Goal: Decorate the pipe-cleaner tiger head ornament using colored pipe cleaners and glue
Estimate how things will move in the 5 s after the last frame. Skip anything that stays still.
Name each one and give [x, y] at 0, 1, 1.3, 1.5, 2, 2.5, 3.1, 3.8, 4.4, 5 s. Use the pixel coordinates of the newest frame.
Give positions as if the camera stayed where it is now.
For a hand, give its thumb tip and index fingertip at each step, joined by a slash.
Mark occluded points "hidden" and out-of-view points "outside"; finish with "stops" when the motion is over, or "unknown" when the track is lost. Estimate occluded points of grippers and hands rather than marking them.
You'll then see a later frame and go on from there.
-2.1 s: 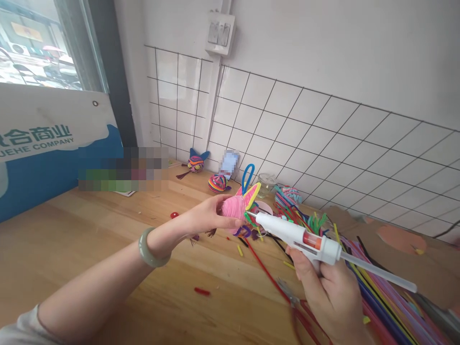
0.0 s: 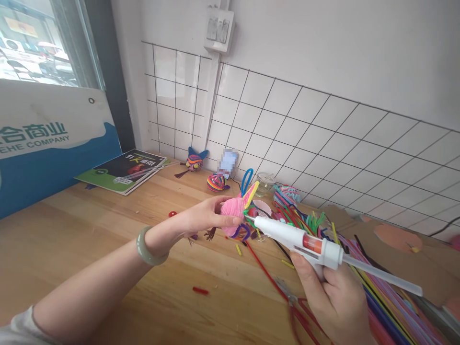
colorful pipe-cleaner tiger head ornament: [236, 215] [236, 217] [236, 218] [236, 217] [235, 217] [237, 219] [235, 216] [235, 217] [226, 196] [195, 161]
white hot glue gun: [300, 242] [302, 244] [303, 243] [301, 244] [302, 244] [304, 243] [300, 246] [300, 246] [290, 239] [230, 266]
left hand: [246, 221]/[248, 208] [245, 225]/[247, 206] [246, 226]/[247, 205] [244, 224]/[244, 203] [242, 224]/[241, 201] [244, 228]/[243, 203] [242, 224]/[243, 202] [238, 224]/[241, 201] [229, 193]/[230, 186] [174, 146]/[195, 144]
right hand: [295, 257]/[293, 245] [297, 257]/[293, 246] [298, 256]/[293, 245] [297, 258]/[294, 249] [298, 257]/[293, 246] [298, 256]/[295, 246] [296, 259]/[294, 256] [296, 259]/[294, 254] [295, 237]/[287, 252] [212, 220]/[212, 224]

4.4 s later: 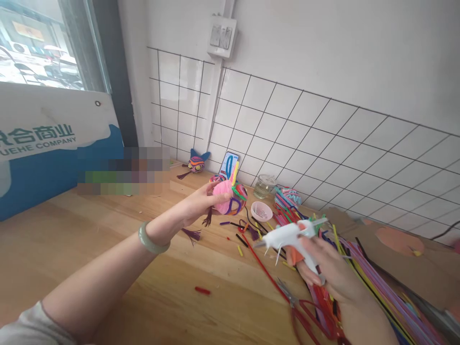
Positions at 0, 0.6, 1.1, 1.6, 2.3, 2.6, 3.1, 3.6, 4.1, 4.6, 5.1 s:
colorful pipe-cleaner tiger head ornament: [229, 197] [199, 162] [181, 162] [223, 205] [239, 228] [246, 249] [249, 246] [248, 245] [250, 246] [251, 241] [250, 237]
white hot glue gun: [291, 239] [235, 266] stops
red pom-pom with purple tassel: [189, 233] [189, 233] [189, 233] [225, 212] [288, 177] [219, 197] [232, 233] [231, 232] [231, 233] [231, 231] [232, 227]
left hand: [232, 194]/[232, 187] [180, 148]/[200, 146] [155, 142]/[182, 142] [209, 184]/[227, 188] [229, 203]/[249, 216] [243, 250]/[264, 236] [245, 244]/[263, 224] [245, 242]/[264, 218] [248, 243]/[263, 218] [247, 237]/[258, 214] [247, 230]/[256, 213]
right hand: [296, 237]/[288, 252] [214, 221]/[214, 224] [169, 211]/[169, 207] [244, 209]/[241, 207] [280, 174]/[282, 169] [229, 191]/[225, 181] [244, 215]/[239, 213] [250, 212]/[244, 211] [254, 216]/[247, 216] [256, 214]/[247, 214] [257, 211]/[248, 210]

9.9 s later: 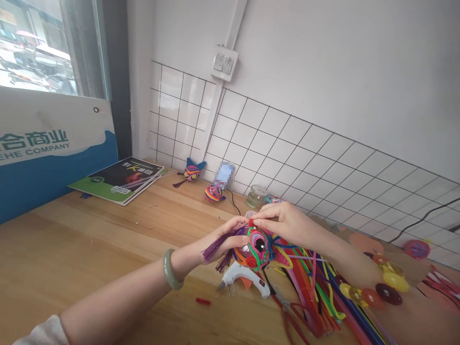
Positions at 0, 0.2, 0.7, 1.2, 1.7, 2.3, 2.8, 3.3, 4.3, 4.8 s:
colorful pipe-cleaner tiger head ornament: [255, 247] [255, 249] [255, 250] [256, 249] [256, 249] [256, 252] [253, 243] [252, 242] [246, 219] [237, 206]
red pom-pom with purple tassel: [229, 235] [229, 237] [230, 236] [230, 237] [230, 237] [230, 239] [228, 236] [229, 238] [218, 218] [208, 208]
left hand: [256, 240]/[255, 234] [256, 240]/[256, 232] [258, 240]/[259, 234] [258, 241]/[258, 235] [258, 241]/[258, 237] [258, 242]/[258, 237] [251, 238]/[252, 226] [253, 240]/[252, 226] [235, 213]/[235, 202] [227, 198]/[224, 192]
right hand: [254, 221]/[249, 231] [254, 222]/[253, 234] [255, 222]/[250, 231] [253, 224]/[249, 232] [253, 223]/[250, 233] [255, 217]/[247, 223] [261, 220]/[258, 226] [255, 223]/[258, 230] [277, 246]/[270, 248] [249, 241]/[245, 239]

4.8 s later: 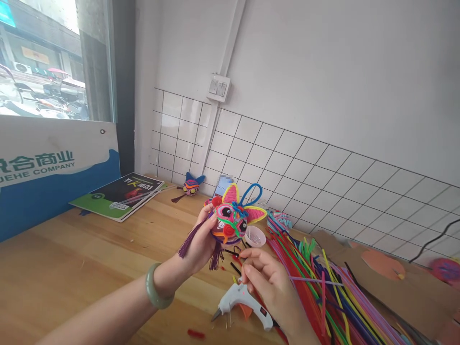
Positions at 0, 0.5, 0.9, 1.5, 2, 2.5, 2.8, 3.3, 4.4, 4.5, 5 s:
colorful pipe-cleaner tiger head ornament: [230, 221] [235, 228] [238, 237] [253, 240] [255, 243] [246, 242] [245, 242] [245, 241] [244, 241] [244, 241] [248, 239]
red pom-pom with purple tassel: [200, 224] [203, 233] [212, 248] [220, 255] [233, 240] [225, 238] [221, 241] [221, 239] [223, 234] [223, 234] [229, 228]
left hand: [219, 213]/[217, 206] [223, 220]/[222, 210] [225, 236]/[220, 219] [244, 270]/[241, 227] [229, 236]/[245, 229] [233, 229]/[233, 230] [231, 227]/[232, 230] [226, 225]/[232, 228] [230, 228]/[229, 232] [229, 226]/[229, 233] [241, 242]/[236, 221]
right hand: [243, 260]/[240, 257] [240, 260]/[239, 237] [241, 261]/[235, 251] [262, 259]/[266, 275] [265, 260]/[267, 269] [250, 260]/[250, 258] [247, 259]/[249, 260] [247, 257]/[247, 254] [245, 258]/[247, 258] [245, 257]/[246, 256] [250, 257]/[251, 262]

